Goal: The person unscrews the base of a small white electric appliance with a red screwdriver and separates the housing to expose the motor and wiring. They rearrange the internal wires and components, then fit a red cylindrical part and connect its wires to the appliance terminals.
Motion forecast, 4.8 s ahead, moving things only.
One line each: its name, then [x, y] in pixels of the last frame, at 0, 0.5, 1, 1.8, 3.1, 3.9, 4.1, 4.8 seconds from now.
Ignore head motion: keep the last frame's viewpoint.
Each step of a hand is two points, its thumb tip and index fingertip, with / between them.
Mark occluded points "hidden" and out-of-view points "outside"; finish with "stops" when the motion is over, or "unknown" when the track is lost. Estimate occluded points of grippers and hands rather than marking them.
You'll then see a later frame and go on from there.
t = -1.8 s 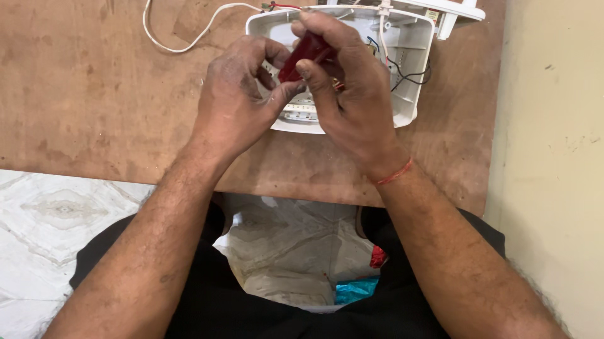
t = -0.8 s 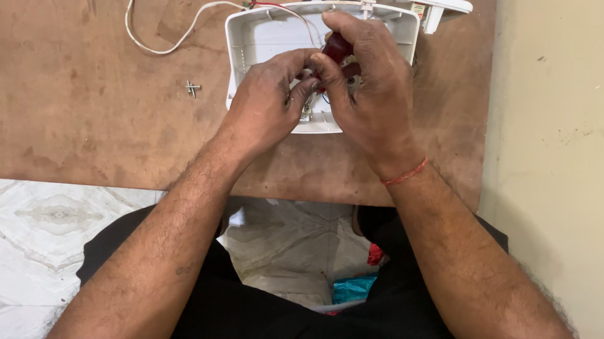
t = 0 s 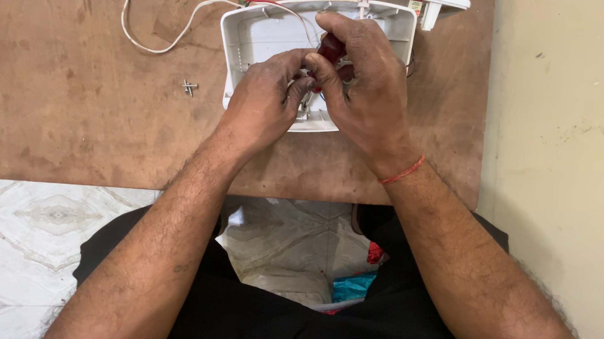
red-handled screwdriver: [323, 62] [324, 61] [319, 63] [322, 64] [312, 66] [309, 64] stops
left hand: [311, 77]/[317, 58] [308, 78]/[312, 61] [305, 74]/[313, 56] [305, 72]/[307, 62] [317, 85]/[301, 62] [312, 83]/[313, 51] [313, 79]/[306, 59] [318, 77]/[308, 61]
right hand: [308, 56]/[323, 22] [307, 55]/[323, 21] [313, 49]/[331, 27] [307, 47]/[343, 42] [310, 43]/[312, 30] [314, 51]/[310, 39] [306, 54]/[309, 39] [306, 57]/[308, 35]

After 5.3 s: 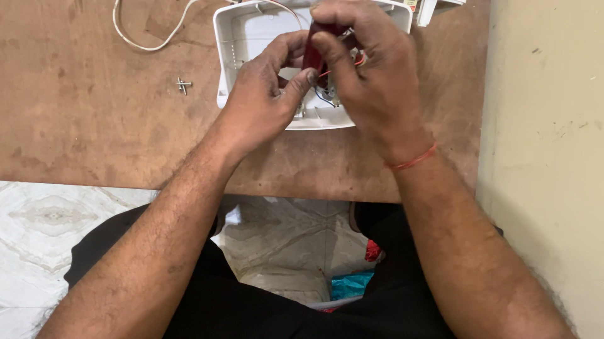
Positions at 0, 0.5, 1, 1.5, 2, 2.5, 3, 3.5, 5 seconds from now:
left hand: [311, 73]/[312, 35] [318, 76]/[310, 38] [312, 66]/[320, 39] [316, 78]/[308, 35] [317, 72]/[300, 52] [311, 69]/[313, 35] [308, 67]/[313, 37] [317, 77]/[309, 47] [318, 75]/[310, 45]
right hand: [317, 38]/[322, 22] [308, 45]/[313, 26] [319, 39]/[307, 22] [309, 41]/[312, 23] [298, 47]/[312, 26] [312, 41]/[314, 25] [322, 36]/[316, 25] [311, 37]/[319, 21] [295, 53]/[297, 35]

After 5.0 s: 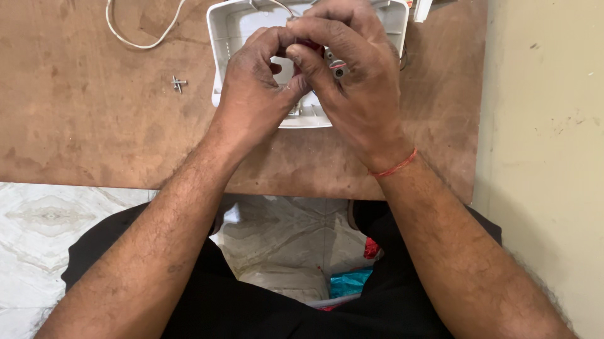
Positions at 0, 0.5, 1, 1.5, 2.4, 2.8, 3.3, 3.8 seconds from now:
left hand: [315, 72]/[307, 42] [312, 73]/[299, 47] [307, 70]/[308, 39] [305, 68]/[307, 35] stops
right hand: [291, 50]/[293, 31] [302, 49]/[300, 24] [304, 45]/[302, 22] [306, 45]/[302, 22] [300, 54]/[302, 14] stops

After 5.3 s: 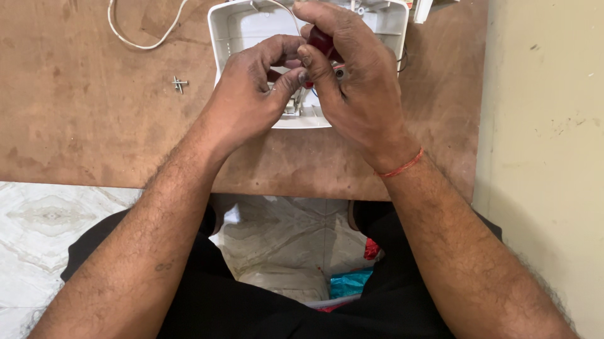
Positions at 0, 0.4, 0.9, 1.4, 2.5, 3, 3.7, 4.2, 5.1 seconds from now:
red-handled screwdriver: [315, 57] [316, 54] [312, 58] [311, 59] [313, 54] [312, 51] [305, 43] [300, 38] [293, 43]
left hand: [304, 71]/[308, 43] [302, 70]/[308, 43] [301, 69]/[308, 46] [303, 70]/[309, 45] [302, 66]/[309, 44] [298, 64]/[308, 37] [291, 58]/[299, 27] [288, 53]/[294, 18] [281, 59]/[283, 22]
right hand: [300, 49]/[304, 16] [302, 51]/[311, 8] [310, 45]/[316, 6] [309, 46]/[317, 8] [342, 28]/[325, 10] [338, 31]/[324, 6] [342, 29]/[318, 23] [305, 76]/[290, 78] [290, 87]/[275, 97]

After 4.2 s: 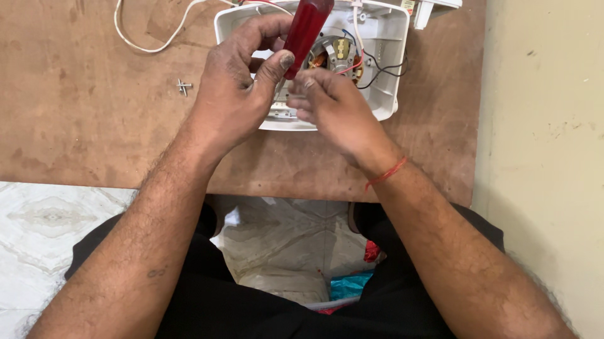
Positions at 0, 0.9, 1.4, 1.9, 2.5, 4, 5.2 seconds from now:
red-handled screwdriver: [301, 42] [294, 47] [239, 39] [234, 29] [233, 26] [290, 36] [286, 38]
small metal screw: hidden [280, 115] [264, 161] [232, 142] [241, 141] hidden hidden
left hand: [289, 57]/[295, 23] [282, 63]/[284, 26] [224, 9]/[233, 19] outside/[232, 15] outside/[231, 8] [291, 50]/[279, 8] [287, 52]/[278, 14]
right hand: [305, 80]/[290, 81] [290, 91]/[275, 100] [266, 163]/[260, 159] [233, 144]/[232, 140] [244, 152]/[240, 132] [283, 72]/[281, 47] [281, 73]/[284, 56]

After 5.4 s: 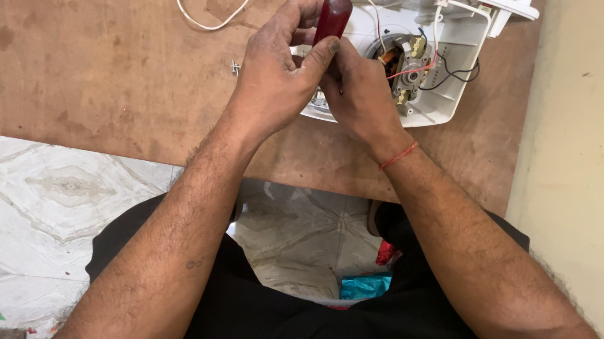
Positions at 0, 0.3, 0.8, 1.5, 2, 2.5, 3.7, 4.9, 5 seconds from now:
red-handled screwdriver: [329, 32] [327, 30] [326, 31] [327, 31] [327, 31] [327, 33] [326, 32] [315, 46] [315, 48]
left hand: [334, 42]/[329, 7] [334, 41]/[326, 7] [334, 40]/[326, 9] [333, 42]/[328, 4] [332, 42]/[327, 4] [331, 43]/[326, 7] [327, 44]/[327, 1] [348, 56]/[321, 8] [351, 57]/[318, 12]
right hand: [318, 68]/[322, 49] [320, 69]/[324, 49] [319, 70]/[323, 50] [319, 67]/[323, 49] [319, 69]/[323, 49] [319, 71]/[322, 49] [326, 56]/[319, 27] [305, 75]/[312, 37] [310, 72]/[317, 42]

